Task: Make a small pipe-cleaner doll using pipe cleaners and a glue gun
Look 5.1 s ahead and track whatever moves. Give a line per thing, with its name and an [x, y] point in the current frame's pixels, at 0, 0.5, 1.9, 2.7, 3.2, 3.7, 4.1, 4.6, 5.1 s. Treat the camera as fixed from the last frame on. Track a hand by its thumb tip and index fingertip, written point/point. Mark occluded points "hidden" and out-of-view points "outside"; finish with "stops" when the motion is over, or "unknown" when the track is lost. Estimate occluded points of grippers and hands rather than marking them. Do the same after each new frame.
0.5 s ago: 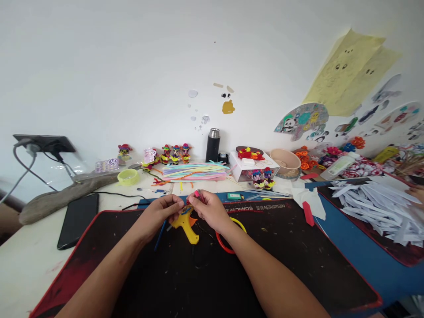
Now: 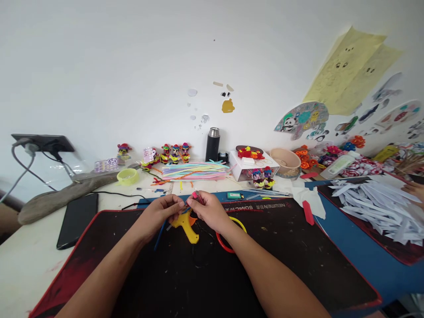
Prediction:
small pink lighter: [195, 195] [195, 196] [196, 196] [199, 193] [210, 192] [213, 193] [213, 193] [214, 192] [215, 187]
left hand: [187, 203]/[182, 210] [187, 201]/[180, 207] [187, 200]/[180, 207] [184, 196]/[180, 204] [182, 194]/[178, 203] [182, 194]/[178, 202] [184, 195]/[179, 203] [185, 195]/[180, 203] [178, 190]/[176, 199]
right hand: [186, 199]/[192, 205] [186, 198]/[195, 206] [187, 199]/[195, 206] [191, 196]/[197, 202] [206, 194]/[214, 198] [210, 196]/[214, 201] [210, 196]/[213, 201] [211, 194]/[213, 198] [210, 187]/[214, 193]

